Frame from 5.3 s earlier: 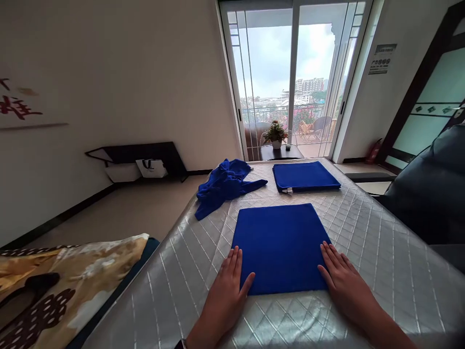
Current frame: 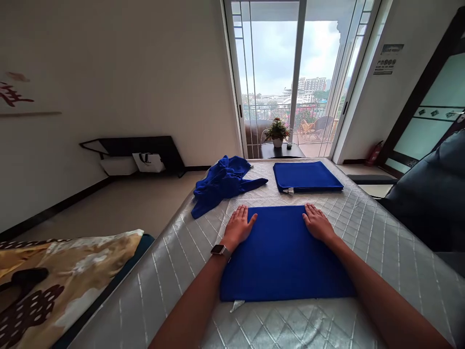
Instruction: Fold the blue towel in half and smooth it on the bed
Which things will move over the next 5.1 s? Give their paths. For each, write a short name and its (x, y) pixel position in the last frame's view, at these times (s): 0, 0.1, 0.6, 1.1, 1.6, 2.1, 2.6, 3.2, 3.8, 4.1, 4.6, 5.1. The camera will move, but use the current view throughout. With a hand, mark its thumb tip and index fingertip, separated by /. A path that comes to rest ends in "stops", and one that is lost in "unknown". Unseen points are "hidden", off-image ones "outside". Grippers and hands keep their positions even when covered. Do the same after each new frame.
left hand: (257, 215)/(247, 206) (257, 215)/(247, 206) (257, 214)/(249, 205) (256, 214)/(247, 205) (254, 214)/(247, 205) (318, 225)/(311, 214) (310, 228)/(301, 215) (251, 228)/(244, 216) (253, 229)/(243, 216) (253, 229)/(244, 216) (253, 229)/(244, 215) (268, 224)/(255, 213)

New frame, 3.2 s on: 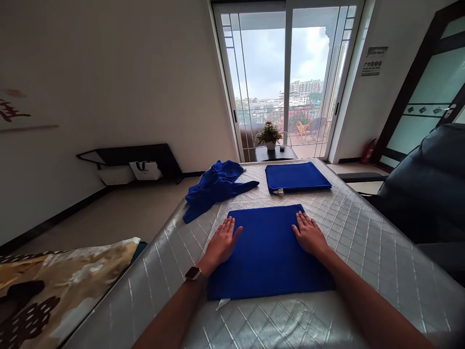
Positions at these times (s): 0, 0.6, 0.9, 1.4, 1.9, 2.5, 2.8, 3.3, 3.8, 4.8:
left hand: (240, 230)/(234, 219) (242, 231)/(234, 219) (242, 231)/(234, 219) (242, 231)/(234, 218) (256, 225)/(244, 215) (276, 246)/(269, 228) (246, 254)/(240, 234) (247, 253)/(239, 234) (247, 252)/(240, 233) (244, 284)/(238, 256)
right hand: (293, 226)/(297, 214) (293, 225)/(297, 214) (296, 231)/(299, 218) (295, 238)/(299, 224) (295, 237)/(300, 223) (295, 238)/(300, 224) (296, 239)/(300, 224) (297, 241)/(301, 226) (302, 262)/(306, 243) (305, 266)/(306, 245)

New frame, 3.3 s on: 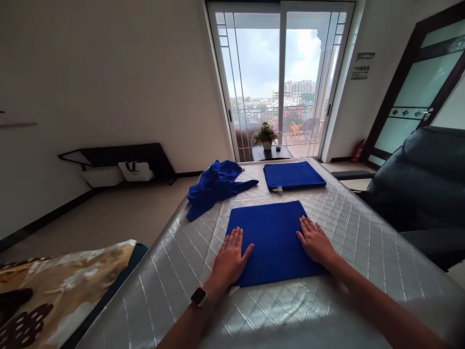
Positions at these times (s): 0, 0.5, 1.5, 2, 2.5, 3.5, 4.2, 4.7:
left hand: (253, 246)/(243, 229) (253, 245)/(245, 228) (251, 274)/(244, 249) (253, 274)/(244, 248) (250, 274)/(241, 249) (259, 236)/(251, 222) (247, 236)/(236, 224) (246, 238)/(236, 224)
right hand: (298, 233)/(301, 220) (303, 251)/(305, 234) (306, 254)/(306, 236) (301, 242)/(302, 226) (296, 226)/(300, 214) (297, 226)/(298, 215) (296, 223)/(298, 212) (289, 211)/(293, 202)

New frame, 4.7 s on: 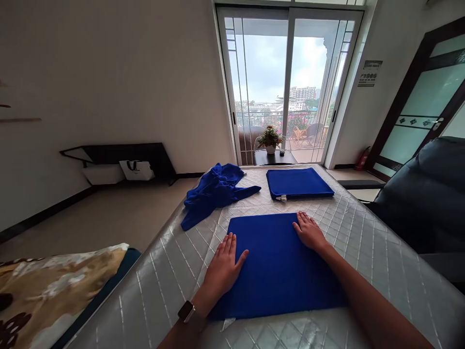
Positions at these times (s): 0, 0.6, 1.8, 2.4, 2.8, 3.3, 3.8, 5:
left hand: (246, 253)/(235, 236) (272, 249)/(265, 230) (245, 228)/(237, 218) (246, 228)/(238, 218) (246, 228)/(237, 218) (246, 228)/(236, 217) (289, 222)/(279, 211) (247, 226)/(238, 217)

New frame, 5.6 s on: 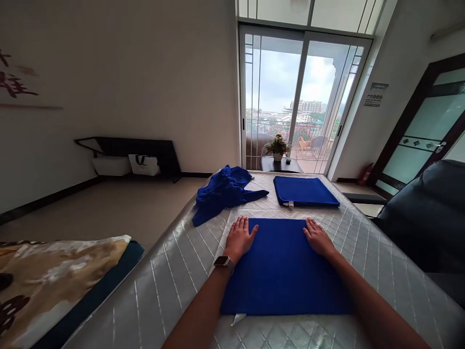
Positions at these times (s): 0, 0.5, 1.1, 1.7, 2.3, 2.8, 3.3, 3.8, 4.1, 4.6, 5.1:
left hand: (258, 226)/(247, 218) (257, 226)/(248, 217) (256, 225)/(246, 216) (319, 249)/(311, 233) (252, 247)/(244, 231) (253, 248)/(246, 232) (254, 247)/(245, 232) (255, 247)/(243, 232) (255, 247)/(243, 231) (286, 257)/(278, 237) (308, 262)/(298, 242)
right hand: (304, 230)/(306, 220) (305, 236)/(306, 225) (306, 238)/(308, 227) (308, 241)/(307, 228) (306, 239)/(308, 227) (306, 239)/(308, 228) (306, 239)/(308, 228) (307, 240)/(309, 227) (310, 250)/(311, 236) unknown

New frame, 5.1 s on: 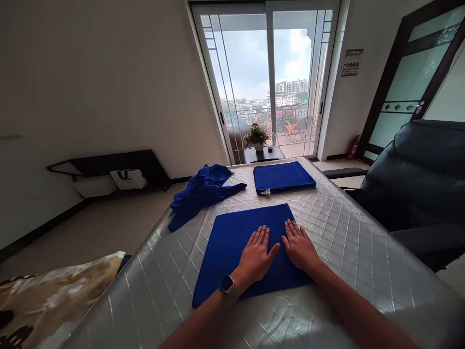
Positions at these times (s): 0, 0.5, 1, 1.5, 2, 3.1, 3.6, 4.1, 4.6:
left hand: (277, 247)/(270, 229) (228, 261)/(221, 242) (230, 260)/(221, 242) (231, 260)/(221, 242) (252, 264)/(245, 241) (227, 293)/(220, 264) (228, 295)/(219, 265) (238, 288)/(233, 258) (284, 246)/(276, 228)
right hand: (283, 237)/(285, 223) (282, 237)/(286, 223) (283, 238)/(286, 223) (290, 260)/(294, 241) (288, 263)/(291, 243) (289, 265)/(291, 245) (283, 242)/(288, 226) stops

